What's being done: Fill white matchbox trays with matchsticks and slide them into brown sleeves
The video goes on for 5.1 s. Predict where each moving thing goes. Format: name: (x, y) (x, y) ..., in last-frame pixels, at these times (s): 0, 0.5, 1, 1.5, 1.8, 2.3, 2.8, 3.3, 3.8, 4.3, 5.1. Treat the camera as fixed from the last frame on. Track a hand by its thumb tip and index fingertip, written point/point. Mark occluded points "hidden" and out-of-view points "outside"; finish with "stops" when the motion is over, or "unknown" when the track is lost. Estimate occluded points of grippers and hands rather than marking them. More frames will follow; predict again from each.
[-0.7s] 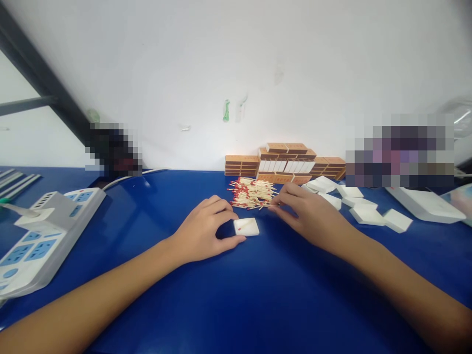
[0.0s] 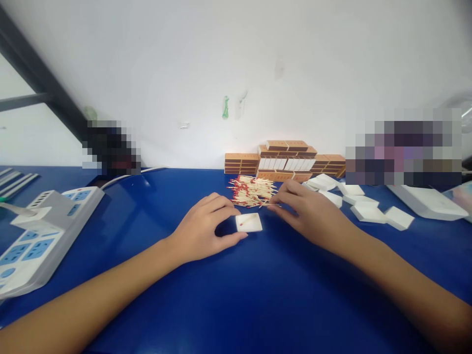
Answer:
white matchbox tray: (249, 223) (247, 217) (248, 223) (249, 231) (250, 230) (250, 231) (250, 231) (250, 226) (248, 230) (248, 237) (249, 234)
small bunch of matchsticks: hidden (264, 202) (254, 217) (250, 230) (251, 229) (251, 231) (251, 230) (251, 226) (248, 233) stops
left hand: (245, 234)/(243, 217) (244, 229)/(242, 212) (246, 234)/(244, 216) (249, 243)/(246, 226) (247, 245)/(246, 227) (247, 244)/(246, 227) (247, 244)/(245, 226) (248, 237)/(244, 220) (249, 241)/(243, 226) (251, 244)/(244, 231) (252, 245)/(246, 231)
right hand: (273, 204)/(273, 207) (274, 204)/(272, 206) (267, 214)/(264, 218) (257, 230)/(255, 232) (263, 221)/(262, 223) (263, 230)/(269, 232) (268, 221)/(274, 227) (276, 223)/(276, 227) (258, 231)/(258, 235) (250, 239)/(250, 245) (255, 235)/(249, 231)

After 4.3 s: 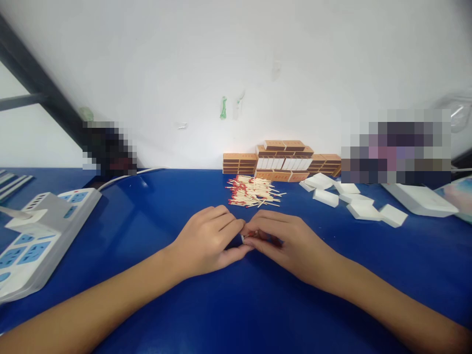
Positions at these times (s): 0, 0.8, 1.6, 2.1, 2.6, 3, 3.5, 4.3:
white matchbox tray: (247, 237) (248, 233) (249, 232) (250, 236) (252, 234) (250, 234) (252, 239) (253, 245)
small bunch of matchsticks: (248, 233) (248, 234) (248, 235) (249, 238) (250, 237) (249, 237) (250, 243) (252, 248)
left hand: (250, 244)/(244, 231) (251, 244)/(245, 230) (250, 244)/(243, 229) (252, 250)/(246, 233) (251, 248)/(247, 231) (250, 247)/(246, 229) (254, 253)/(248, 237) (257, 259)/(249, 240)
right hand: (249, 238)/(249, 244) (255, 234)/(248, 230) (259, 231)/(261, 235) (255, 236)/(259, 240) (257, 230)/(260, 236) (260, 232)/(261, 237) (257, 242)/(261, 246) (258, 244)/(269, 248)

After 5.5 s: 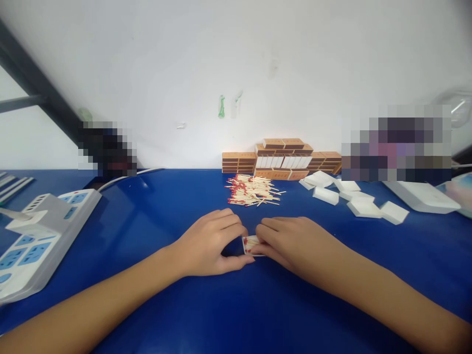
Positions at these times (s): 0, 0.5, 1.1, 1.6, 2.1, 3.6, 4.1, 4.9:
white matchbox tray: (253, 246) (252, 246) (251, 241) (251, 234) (251, 234) (251, 233) (250, 230) (252, 235)
small bunch of matchsticks: hidden hidden hidden hidden (263, 200) (251, 234) (250, 233) hidden
red-tipped matchstick: hidden hidden hidden hidden hidden hidden (276, 234) (251, 234)
left hand: (255, 259)/(247, 242) (253, 258)/(246, 241) (251, 253)/(245, 238) (248, 248)/(241, 231) (248, 247)/(242, 231) (249, 246)/(242, 231) (248, 243)/(241, 228) (250, 248)/(244, 231)
right hand: (256, 246)/(269, 247) (253, 246)/(266, 248) (255, 246)/(265, 254) (267, 206)/(266, 200) (270, 202)/(273, 200) (260, 230)/(260, 232) (277, 240)/(277, 234) (259, 225)/(253, 227)

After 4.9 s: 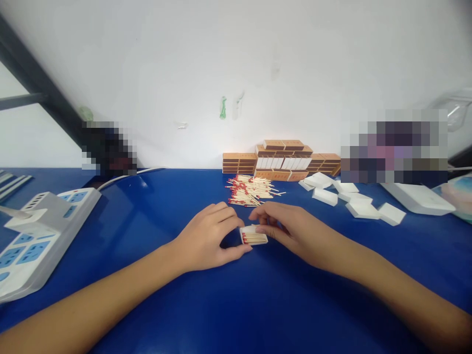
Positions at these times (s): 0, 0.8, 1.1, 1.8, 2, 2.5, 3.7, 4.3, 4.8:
white matchbox tray: (253, 235) (254, 232) (254, 234) (249, 232) (251, 232) (253, 238) (253, 237) (250, 235) (256, 260)
small bunch of matchsticks: hidden (253, 201) (252, 205) (248, 231) (250, 231) (252, 238) hidden hidden hidden
red-tipped matchstick: hidden hidden (255, 213) (255, 213) (255, 213) (255, 213) (255, 215) (250, 233) hidden
red-tipped matchstick: hidden hidden (242, 209) (242, 209) (242, 209) (242, 209) (242, 209) (242, 209) (233, 214)
left hand: (251, 247)/(245, 231) (251, 244)/(245, 229) (252, 248)/(246, 231) (249, 241)/(243, 228) (250, 244)/(244, 229) (253, 249)/(245, 234) (252, 251)/(245, 234) (250, 247)/(242, 232) (248, 274)/(243, 256)
right hand: (260, 225)/(254, 226) (262, 205)/(266, 203) (262, 205)/(266, 209) (248, 229)/(253, 233) (258, 226)/(260, 230) (256, 234)/(255, 237) (261, 213)/(265, 217) (253, 231)/(259, 237) (239, 214)/(242, 216)

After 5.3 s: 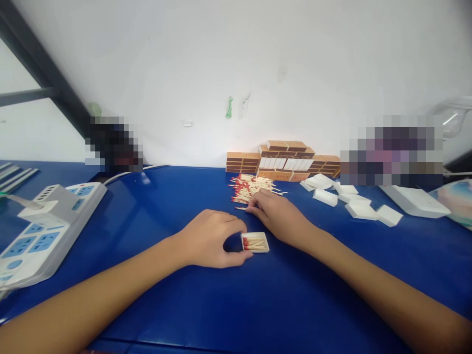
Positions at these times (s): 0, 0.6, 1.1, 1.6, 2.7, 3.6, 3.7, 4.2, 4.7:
white matchbox tray: (255, 242) (253, 232) (258, 240) (258, 241) (257, 241) (254, 234) stops
red-tipped matchstick: (242, 208) (252, 230) hidden hidden hidden hidden hidden hidden hidden
small bunch of matchsticks: hidden hidden (245, 200) (243, 199) (249, 210) (260, 212) stops
left hand: (249, 253)/(245, 239) (248, 242)/(242, 230) (252, 252)/(248, 237) (252, 252)/(247, 238) (250, 252)/(246, 236) (249, 243)/(245, 230) stops
right hand: (249, 207)/(253, 211) (260, 227)/(262, 234) (258, 204)/(259, 203) (240, 202)/(243, 200) (254, 210)/(258, 212) (277, 206)/(282, 209) (279, 212)/(284, 210) (272, 217)/(281, 220) (280, 217)/(292, 221)

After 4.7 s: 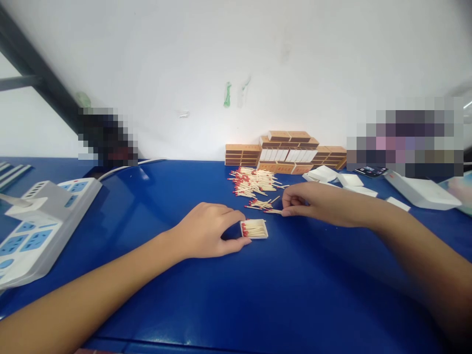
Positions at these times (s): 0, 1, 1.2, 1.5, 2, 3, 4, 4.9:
white matchbox tray: (254, 229) (254, 230) (256, 228) (255, 227) (254, 225) (239, 203) (239, 207) (250, 225)
small bunch of matchsticks: (261, 205) (261, 205) (262, 205) (261, 207) (260, 207) (255, 213) (255, 216) (251, 223)
left hand: (248, 240)/(245, 224) (249, 240)/(246, 224) (250, 238)/(247, 222) (249, 237)/(247, 221) (248, 236)/(245, 220) (234, 209)/(228, 200) (234, 215)/(230, 203) (245, 234)/(239, 221)
right hand: (281, 211)/(293, 215) (282, 212)/(292, 212) (274, 212)/(281, 211) (276, 209)/(285, 217) (274, 214)/(283, 221) (260, 228)/(267, 230) (264, 215)/(271, 221) (261, 218)/(263, 223)

